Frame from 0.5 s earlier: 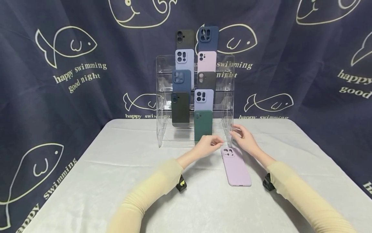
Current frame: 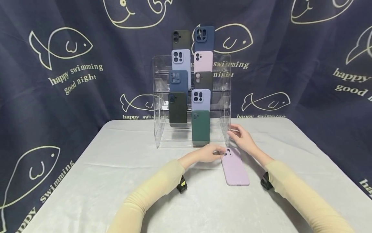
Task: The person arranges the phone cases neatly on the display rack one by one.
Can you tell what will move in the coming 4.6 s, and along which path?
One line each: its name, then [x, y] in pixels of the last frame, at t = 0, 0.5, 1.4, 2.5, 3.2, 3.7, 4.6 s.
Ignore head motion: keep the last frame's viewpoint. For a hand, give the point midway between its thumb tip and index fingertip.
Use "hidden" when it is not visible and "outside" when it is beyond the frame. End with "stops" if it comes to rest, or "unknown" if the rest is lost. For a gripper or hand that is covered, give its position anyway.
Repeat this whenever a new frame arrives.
lilac-pink phone case: [235, 167] [225, 176] [223, 183] [217, 177] [206, 165] [194, 150] [177, 123]
left hand: [228, 154] [224, 160] [222, 162] [216, 157] [205, 145] [192, 133] [173, 109]

